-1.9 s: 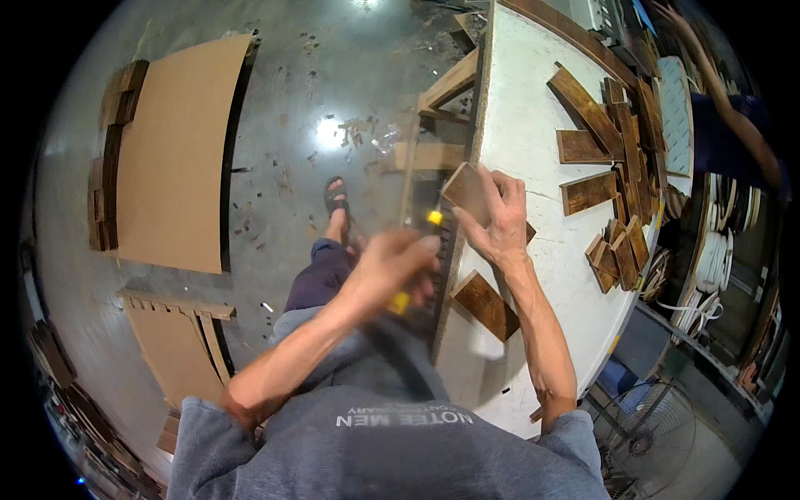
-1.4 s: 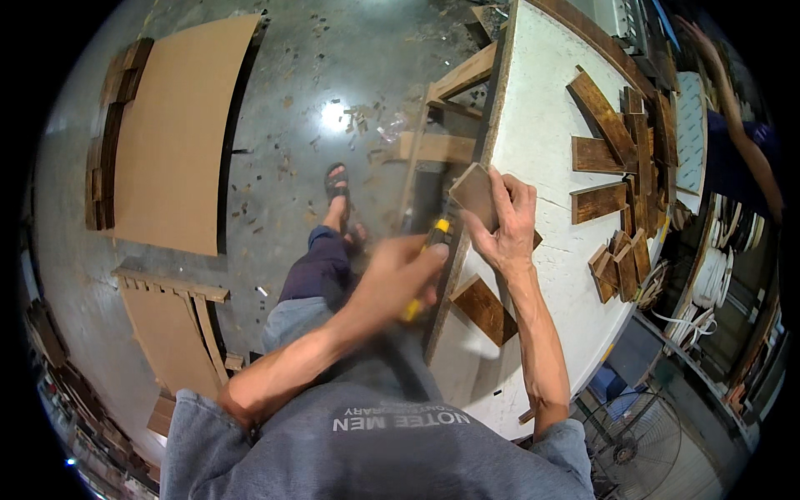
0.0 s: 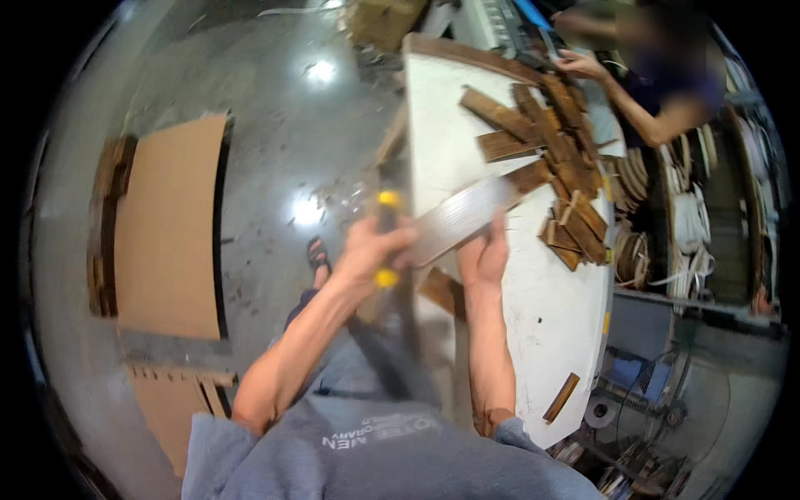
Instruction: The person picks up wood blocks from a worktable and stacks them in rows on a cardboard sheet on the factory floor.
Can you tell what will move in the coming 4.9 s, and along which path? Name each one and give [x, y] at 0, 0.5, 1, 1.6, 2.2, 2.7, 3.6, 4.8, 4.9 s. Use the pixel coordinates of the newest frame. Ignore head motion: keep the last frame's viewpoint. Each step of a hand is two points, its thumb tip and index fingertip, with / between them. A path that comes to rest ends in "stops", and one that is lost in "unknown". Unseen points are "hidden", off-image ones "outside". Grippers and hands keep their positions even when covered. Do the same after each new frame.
yellow and black utility knife: [388, 237] [371, 195] [372, 261] [376, 259] [379, 254] [274, 298] [296, 277] [379, 244] [379, 245]
brown wood block: [462, 217] [431, 211] [417, 210] [416, 210] [417, 212] [457, 292] [455, 301] stops
brown wood block: [528, 179] [528, 179] [528, 179] [528, 179] [528, 179] [528, 179] [492, 198] [416, 203] [416, 202]
left hand: [412, 234]/[411, 226] [395, 196]/[387, 202] [372, 242]/[383, 264] [378, 243]/[384, 264] [379, 240]/[385, 256] [274, 278]/[282, 286] [294, 260]/[306, 274] [379, 234]/[385, 251] [379, 235]/[383, 247]
right hand: [480, 216]/[476, 190] [408, 233]/[408, 187] [400, 225]/[404, 183] [402, 226]/[407, 184] [402, 223]/[410, 184] [437, 304]/[449, 265] [494, 226]/[505, 188] [428, 224]/[426, 188] [428, 223]/[426, 188]

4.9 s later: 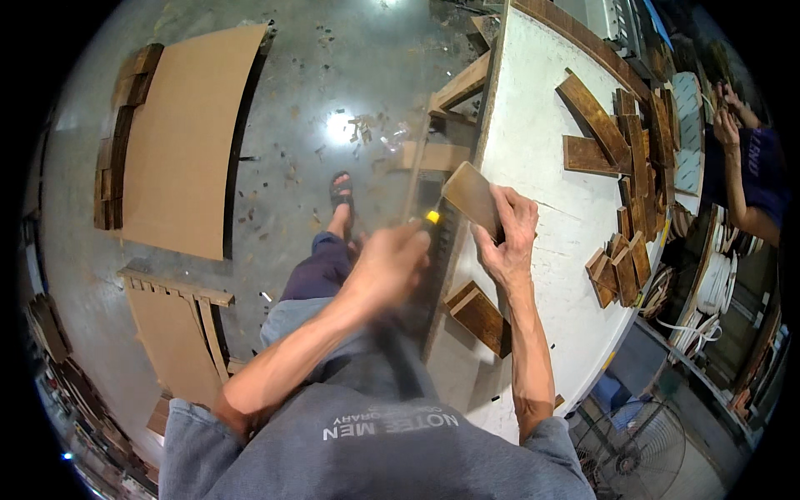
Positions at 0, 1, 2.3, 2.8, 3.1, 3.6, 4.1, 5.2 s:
yellow and black utility knife: [420, 245] [434, 254] [443, 262] [415, 222] [408, 270] [418, 274] [428, 254] [331, 240]
brown wood block: [478, 201] [516, 248] [496, 318] [482, 222] [474, 222] [475, 220] [483, 213] [482, 313]
left hand: [424, 237]/[423, 245] [470, 246]/[471, 239] [477, 285]/[460, 284] [428, 206]/[428, 228] [422, 260]/[422, 275] [433, 258]/[431, 283] [437, 239]/[433, 260] [335, 222]/[341, 236]
right hand: [482, 227]/[494, 188] [550, 240]/[514, 217] [491, 311]/[477, 280] [473, 234]/[495, 186] [467, 237]/[487, 191] [467, 238]/[488, 193] [475, 231]/[496, 189] [471, 329]/[500, 293]

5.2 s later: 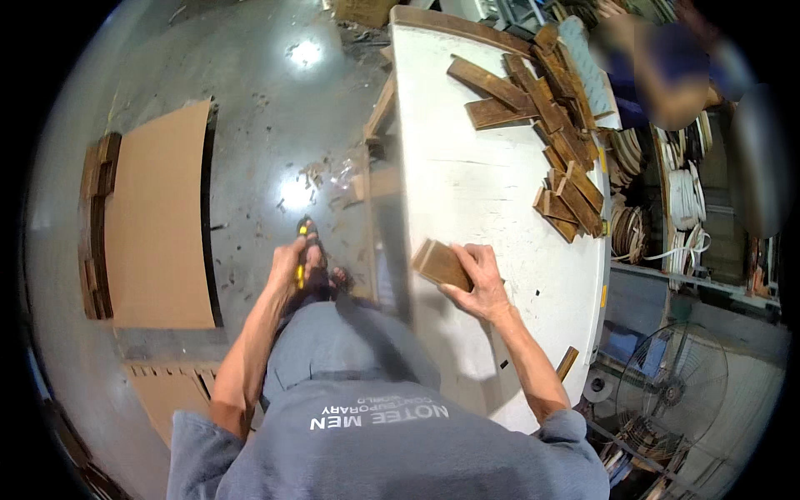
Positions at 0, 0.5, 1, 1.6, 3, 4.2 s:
yellow and black utility knife: [302, 254] [282, 269] [284, 266] [298, 211] [347, 215] [303, 235]
brown wood block: [496, 114] [496, 114] [492, 122] [485, 121] [416, 184] [460, 279]
brown wood block: [490, 84] [490, 84] [490, 84] [490, 84] [490, 84] [439, 105]
left hand: [303, 237]/[311, 249] [280, 248]/[287, 259] [284, 252]/[286, 264] [289, 191]/[307, 194] [353, 199]/[359, 213] [320, 218]/[320, 223]
right hand: [445, 286]/[456, 244] [454, 285]/[461, 241] [482, 133]/[470, 108] [487, 151]/[529, 79] [411, 201]/[417, 158] [440, 121]/[464, 106]

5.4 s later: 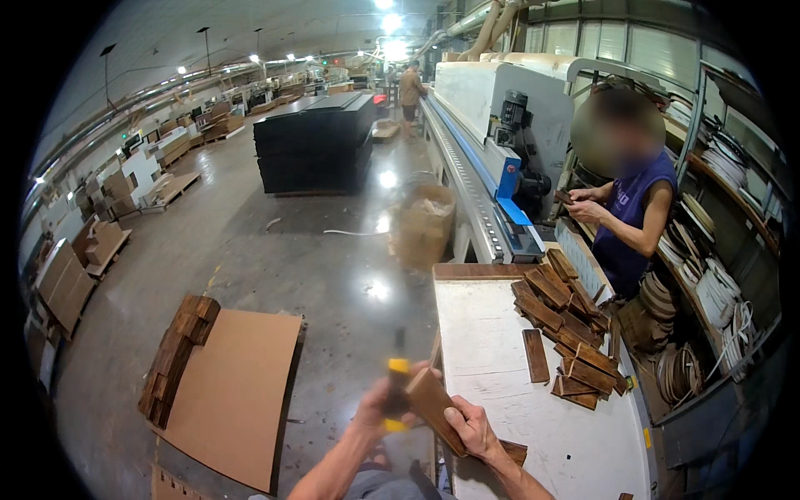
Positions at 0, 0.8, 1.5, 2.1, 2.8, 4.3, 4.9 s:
yellow and black utility knife: [398, 390] [400, 374] [409, 405] [423, 407] [401, 389] [419, 435] [411, 383]
brown wood block: [438, 410] [440, 387] [454, 384] [455, 386] [461, 363] [463, 396] [467, 374]
left hand: [391, 382]/[424, 365] [411, 366]/[425, 361] [414, 394]/[420, 403] [427, 399]/[432, 409] [410, 380]/[413, 383] [424, 427]/[426, 435] [423, 373]/[424, 376]
right hand: [447, 412]/[442, 404] [443, 391]/[446, 380] [461, 397]/[461, 369] [461, 397]/[459, 370] [455, 371]/[458, 351] [448, 399]/[450, 372] [483, 373]/[497, 348]

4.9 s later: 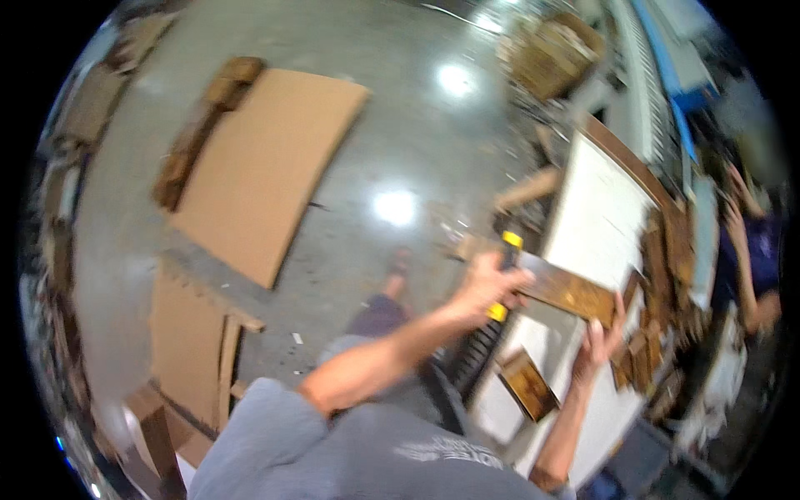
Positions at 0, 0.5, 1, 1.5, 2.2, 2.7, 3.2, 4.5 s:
yellow and black utility knife: [505, 272] [534, 281] [499, 309] [507, 323] [469, 307] [412, 309] [407, 309] [424, 303]
brown wood block: [565, 290] [569, 300] [540, 297] [543, 298] [543, 300] [526, 383] [532, 392] [532, 392]
brown wood block: [628, 292] [628, 292] [628, 292] [628, 292] [628, 292] [628, 292] [630, 305] [562, 277]
left hand: [530, 273]/[525, 270] [562, 282]/[555, 281] [512, 298]/[506, 316] [522, 312]/[513, 331] [475, 297]/[472, 312] [421, 291]/[424, 303] [414, 293]/[415, 301] [435, 290]/[436, 306]
right hand: [591, 321]/[616, 295] [552, 318]/[578, 279] [535, 313]/[557, 284] [535, 314]/[558, 284] [537, 312]/[559, 284] [519, 402]/[545, 375] [608, 317]/[632, 310] [546, 290]/[556, 254]

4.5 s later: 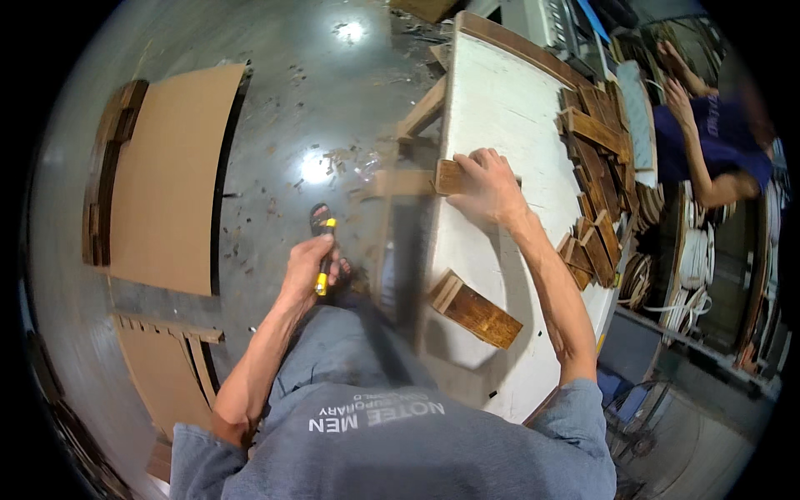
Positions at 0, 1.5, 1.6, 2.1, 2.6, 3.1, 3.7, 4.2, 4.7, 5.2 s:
yellow and black utility knife: [325, 255] [369, 235] [351, 250] [338, 281] [329, 287] [312, 278] [317, 277] [317, 283] [315, 280] [323, 280]
brown wood block: [470, 179] [441, 196] [462, 208] [560, 275] [475, 314] stops
brown wood block: [575, 256] [575, 256] [575, 256] [575, 256] [575, 256] [568, 254] [590, 286] [546, 252] [553, 238] [488, 231]
left hand: [332, 237]/[339, 253] [373, 220]/[374, 240] [356, 233]/[361, 250] [344, 262]/[351, 277] [335, 265]/[339, 278] [320, 260]/[324, 264] [327, 263]/[327, 271] [322, 269]/[322, 277] [318, 263]/[319, 274] [326, 263]/[330, 274]
right hand: [458, 199]/[456, 157] [431, 209]/[436, 166] [453, 193]/[453, 162] [596, 245]/[546, 229] [457, 322]/[481, 281] [568, 262]/[572, 230] [593, 275]/[626, 262] [584, 254]/[577, 240] [568, 239]/[570, 246] [509, 238]/[532, 209]

